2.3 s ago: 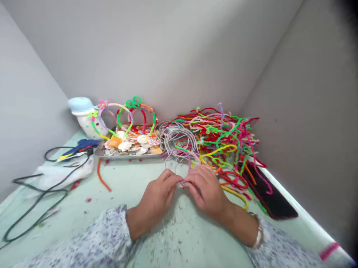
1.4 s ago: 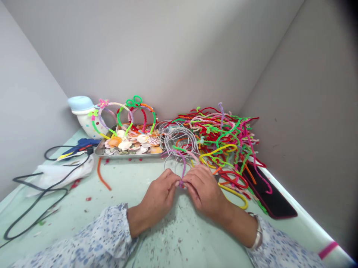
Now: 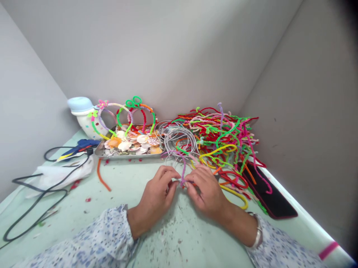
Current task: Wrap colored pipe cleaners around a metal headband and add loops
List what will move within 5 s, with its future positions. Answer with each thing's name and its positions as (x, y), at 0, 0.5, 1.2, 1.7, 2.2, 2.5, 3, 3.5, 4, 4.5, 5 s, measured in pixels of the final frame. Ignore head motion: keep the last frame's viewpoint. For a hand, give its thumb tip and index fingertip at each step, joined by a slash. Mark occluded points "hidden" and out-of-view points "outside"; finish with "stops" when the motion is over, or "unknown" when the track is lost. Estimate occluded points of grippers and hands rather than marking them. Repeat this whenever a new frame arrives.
left hand: (175, 182)/(181, 178) (178, 183)/(181, 181) (179, 184)/(182, 182) (180, 185)/(182, 183) (179, 186)/(181, 187) (181, 186)/(180, 188) (180, 186)/(182, 186) (180, 184)/(182, 184) (180, 185)/(183, 189) stops

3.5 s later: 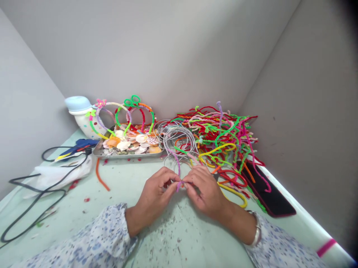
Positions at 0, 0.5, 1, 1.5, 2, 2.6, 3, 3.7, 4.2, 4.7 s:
purple pipe cleaner: (179, 167) (179, 167) (179, 168) (180, 168) (183, 169) (186, 187) (158, 220) (158, 231) (152, 225) (145, 200)
metal headband partly wrapped in green and pink: (191, 158) (192, 158) (193, 158) (193, 159) (193, 161) (202, 155) (198, 156) (193, 157) stops
left hand: (179, 183)/(181, 183) (179, 184)/(182, 188) (179, 184)/(183, 186) (180, 184)/(183, 186) (180, 185)/(182, 189) (176, 191)/(191, 193) (175, 187)/(182, 183) (178, 182)/(179, 179) (180, 181)/(178, 184) (179, 183)/(175, 187)
right hand: (187, 185)/(183, 185) (186, 188)/(183, 186) (187, 189)/(183, 187) (187, 188)/(184, 189) (186, 189)/(183, 191) (196, 173)/(192, 174) (192, 176)/(188, 178) (187, 185)/(181, 185) (186, 185)/(181, 186) (185, 187)/(180, 189)

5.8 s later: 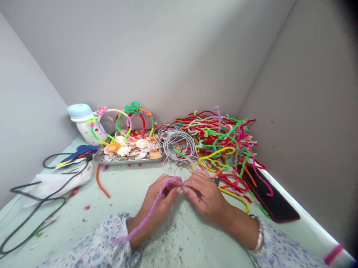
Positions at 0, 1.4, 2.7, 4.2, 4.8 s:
purple pipe cleaner: (152, 209) (149, 158) (162, 160) (164, 154) (164, 174)
left hand: (180, 187)/(183, 186) (177, 186)/(182, 187) (177, 186)/(181, 191) (177, 182)/(175, 164) (179, 184)/(174, 188)
right hand: (187, 189)/(181, 189) (188, 190)/(182, 190) (187, 192)/(181, 192) (187, 187)/(182, 185) (192, 182)/(188, 180)

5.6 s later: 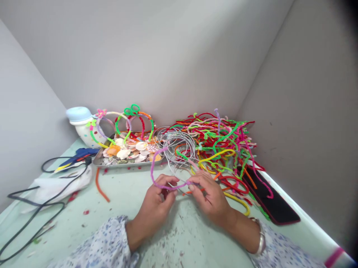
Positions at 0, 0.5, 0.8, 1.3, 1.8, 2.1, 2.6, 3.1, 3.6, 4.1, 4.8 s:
purple pipe cleaner: (153, 179) (150, 179) (151, 174) (149, 173) (150, 172) (149, 173) (147, 171) (147, 169) (169, 164) (174, 163) (177, 165)
metal headband partly wrapped in green and pink: (192, 164) (191, 165) (191, 165) (194, 167) (198, 164) (199, 163) (203, 162) (203, 163) (192, 168) stops
left hand: (177, 190)/(180, 185) (181, 190)/(179, 199) (181, 193)/(178, 202) (178, 195)/(177, 202) (176, 196)/(177, 202) (176, 197)/(176, 203) (177, 193)/(173, 203) (178, 193)/(175, 201) (180, 186)/(182, 185) (181, 187)/(182, 187) (181, 187)/(178, 192)
right hand: (192, 186)/(188, 184) (188, 193)/(183, 193) (186, 194)/(182, 193) (185, 194)/(181, 196) (186, 196)/(182, 199) (185, 198)/(180, 199) (185, 197)/(180, 198) (184, 195)/(180, 197) (186, 188)/(184, 186) (183, 190)/(183, 193) (183, 192)/(181, 195)

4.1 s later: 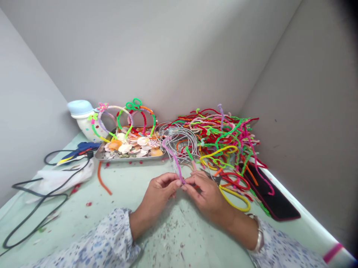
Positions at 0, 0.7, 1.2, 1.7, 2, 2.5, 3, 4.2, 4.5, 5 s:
purple pipe cleaner: (176, 158) (178, 160) (181, 161) (179, 160) (178, 159) (183, 162) (182, 163) (177, 164) stops
metal headband partly wrapped in green and pink: (194, 164) (195, 164) (195, 164) (203, 159) (204, 160) (200, 164) stops
left hand: (182, 182)/(183, 182) (182, 182)/(180, 187) (181, 184)/(177, 190) (176, 187)/(176, 190) (176, 186)/(176, 190) (176, 182)/(176, 179) (174, 184)/(181, 180) (178, 186)/(184, 185) (180, 186)/(184, 185) (179, 187)/(183, 188)

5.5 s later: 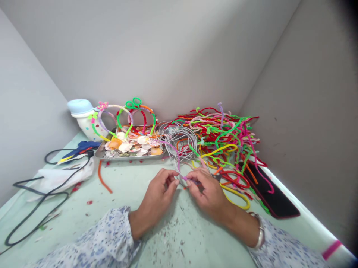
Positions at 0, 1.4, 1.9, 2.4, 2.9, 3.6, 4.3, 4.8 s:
purple pipe cleaner: (178, 163) (173, 161) (172, 161) (174, 160) (177, 153) (174, 151) (185, 143) (192, 169)
metal headband partly wrapped in green and pink: (201, 162) (198, 161) (198, 162) (202, 160) (195, 157) (191, 173) (181, 179) (188, 175)
left hand: (177, 181)/(179, 176) (180, 182)/(179, 188) (179, 185)/(178, 190) (179, 183)/(179, 189) (187, 179)/(191, 173) (178, 159)/(179, 164) (181, 159)/(178, 166) (188, 185)/(191, 187)
right hand: (189, 181)/(187, 181) (187, 186)/(182, 184) (186, 187)/(182, 186) (186, 187)/(181, 185) (197, 171)/(196, 168) (200, 171)/(196, 170) (199, 177)/(192, 182) (201, 168)/(197, 177)

